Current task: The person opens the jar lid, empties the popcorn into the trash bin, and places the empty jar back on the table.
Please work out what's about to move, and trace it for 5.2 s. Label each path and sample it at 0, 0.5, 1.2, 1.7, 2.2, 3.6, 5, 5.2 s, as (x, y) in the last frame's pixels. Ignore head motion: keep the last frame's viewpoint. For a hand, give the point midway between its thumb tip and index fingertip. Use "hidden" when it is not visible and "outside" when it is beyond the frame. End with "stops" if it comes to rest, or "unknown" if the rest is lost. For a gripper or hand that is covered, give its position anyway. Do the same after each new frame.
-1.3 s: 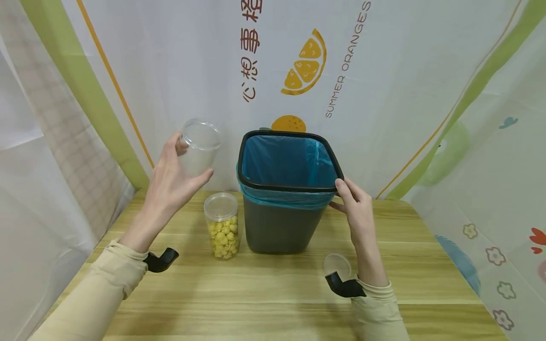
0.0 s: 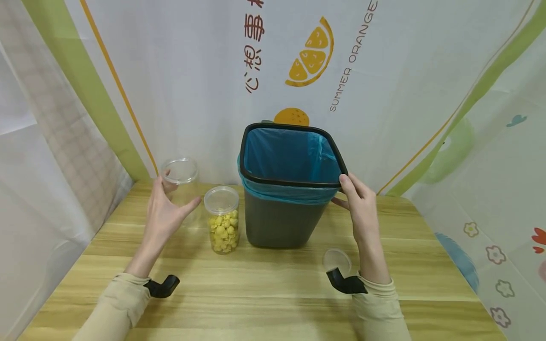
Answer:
empty clear plastic jar: (183, 189) (185, 200) (186, 205) stops
left hand: (178, 185) (180, 194) (183, 199) (180, 198) (175, 200) (183, 220) (218, 217) (218, 217)

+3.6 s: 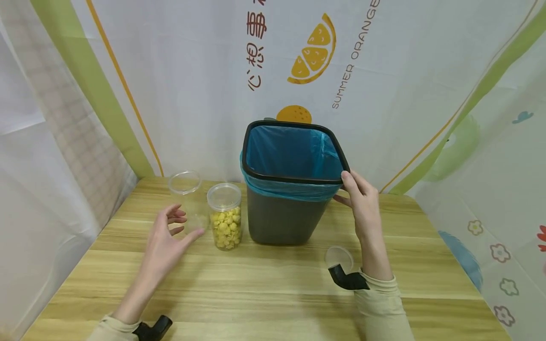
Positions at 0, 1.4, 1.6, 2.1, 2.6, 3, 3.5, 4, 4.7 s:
clear jar of popcorn: (226, 218) (225, 217) (225, 217) (224, 218) (224, 219) (228, 217) (242, 220) (262, 221) (277, 226)
clear plastic screw lid: (224, 195) (223, 195) (223, 195) (223, 195) (224, 194) (232, 196) (252, 201) (277, 205) (301, 215)
left hand: (187, 217) (221, 214) (221, 213) (222, 213) (222, 216) (227, 216) (242, 221) (261, 222) (276, 227)
right hand: (338, 170) (339, 169) (339, 169) (340, 168) (351, 171) (355, 176) (355, 186) (345, 192) (323, 202)

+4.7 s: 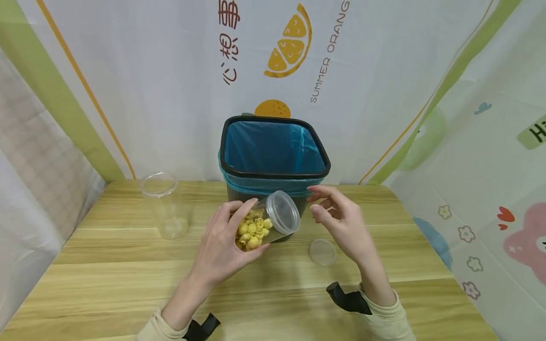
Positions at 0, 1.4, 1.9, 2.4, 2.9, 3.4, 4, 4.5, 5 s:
clear jar of popcorn: (259, 224) (251, 230) (253, 231) (251, 229) stops
clear plastic screw lid: (283, 212) (289, 220) stops
right hand: (304, 197) (281, 215) (280, 217) (281, 219) (282, 214) (282, 220) (286, 215) (285, 217) (285, 222)

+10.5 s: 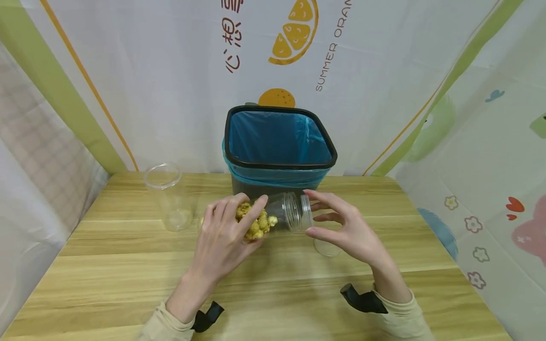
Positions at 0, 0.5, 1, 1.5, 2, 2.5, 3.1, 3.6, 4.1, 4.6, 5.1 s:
clear plastic screw lid: (306, 213) (310, 224) (306, 234) (301, 248) (297, 254) (294, 258) stops
right hand: (302, 211) (305, 221) (298, 234) (290, 248) (288, 256) (288, 262) (285, 263) (287, 249) (300, 230) (316, 198) (325, 179)

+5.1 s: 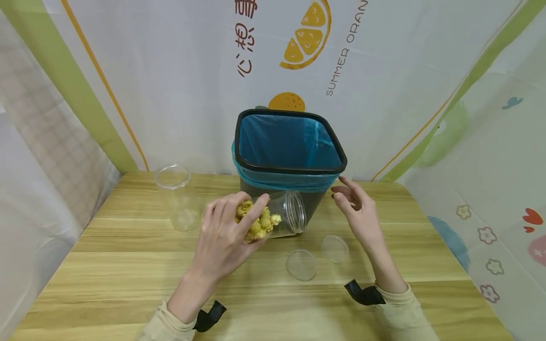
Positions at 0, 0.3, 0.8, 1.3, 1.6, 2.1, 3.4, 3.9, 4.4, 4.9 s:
clear jar of popcorn: (256, 216) (256, 217) (253, 216) (247, 211) (245, 205) (237, 193) (227, 136) (228, 126) (235, 123) (239, 120)
left hand: (265, 218) (265, 219) (261, 216) (255, 211) (253, 206) (247, 193) (235, 136) (241, 127) (250, 128) (252, 122)
right hand: (334, 184) (341, 175) (344, 162) (338, 157) (333, 157) stops

